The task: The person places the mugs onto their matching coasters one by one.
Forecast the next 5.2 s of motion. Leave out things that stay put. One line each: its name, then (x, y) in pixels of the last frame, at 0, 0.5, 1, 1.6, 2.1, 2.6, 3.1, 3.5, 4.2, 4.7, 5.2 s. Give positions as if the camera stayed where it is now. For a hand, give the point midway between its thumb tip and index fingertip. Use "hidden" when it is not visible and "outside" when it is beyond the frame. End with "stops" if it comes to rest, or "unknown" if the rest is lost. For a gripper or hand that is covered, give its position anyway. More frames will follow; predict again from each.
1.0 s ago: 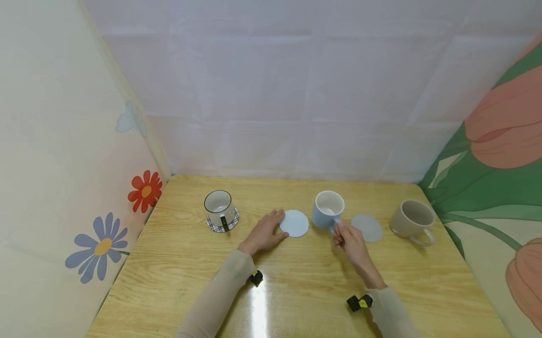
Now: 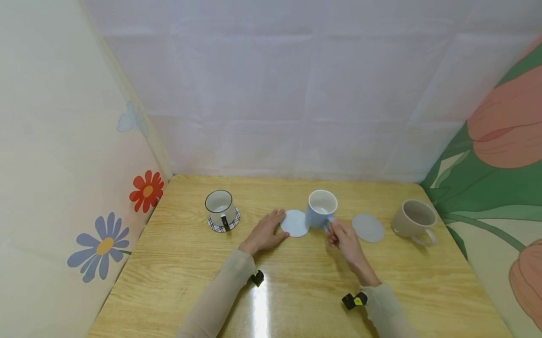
light blue mug: (320, 208) (317, 209) (315, 208) (309, 209) (307, 209) (305, 208) (302, 208) (302, 208) (300, 209) stops
right hand: (339, 230) (335, 230) (332, 229) (325, 231) (321, 230) (319, 230) (317, 229) (315, 228) (313, 229) stops

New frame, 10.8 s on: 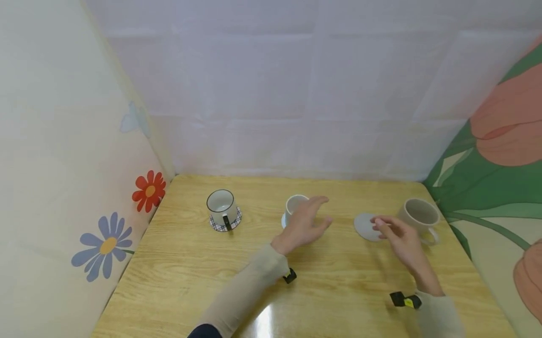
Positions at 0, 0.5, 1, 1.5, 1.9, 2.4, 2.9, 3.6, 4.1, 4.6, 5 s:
left hand: (336, 209) (350, 213) (360, 216) (365, 220) (366, 224) (366, 226) stops
right hand: (382, 222) (398, 220) (410, 219) (426, 223) (438, 224) (451, 228) (453, 229) (448, 236) (435, 236) stops

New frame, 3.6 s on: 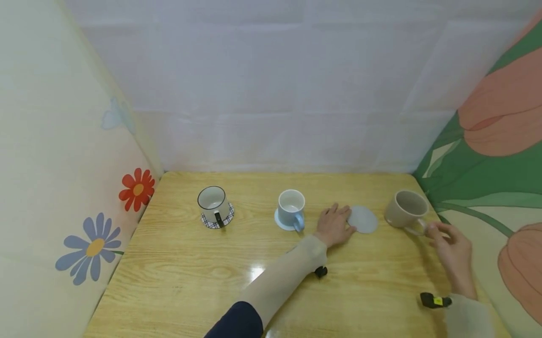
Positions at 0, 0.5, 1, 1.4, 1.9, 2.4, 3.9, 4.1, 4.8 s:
large beige mug: (406, 209) (406, 209) (407, 211) (406, 209) (404, 208) (405, 209) (395, 207) (393, 206) (385, 205)
right hand: (437, 227) (425, 227) (422, 226) (422, 227) (421, 227) (421, 228) (416, 228) (414, 228) (407, 226)

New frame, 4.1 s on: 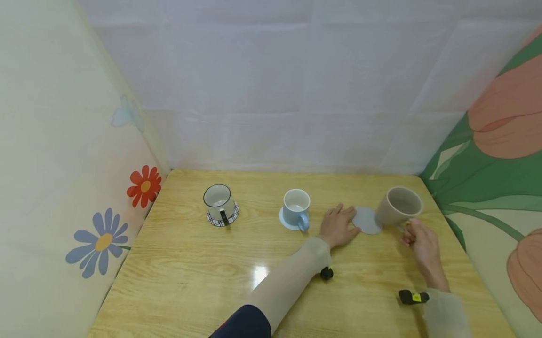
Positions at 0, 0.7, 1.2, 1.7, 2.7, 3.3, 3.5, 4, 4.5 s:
large beige mug: (399, 207) (391, 206) (388, 207) (384, 208) (379, 207) stops
right hand: (421, 230) (413, 227) (409, 229) (407, 229) (401, 229) (398, 230) stops

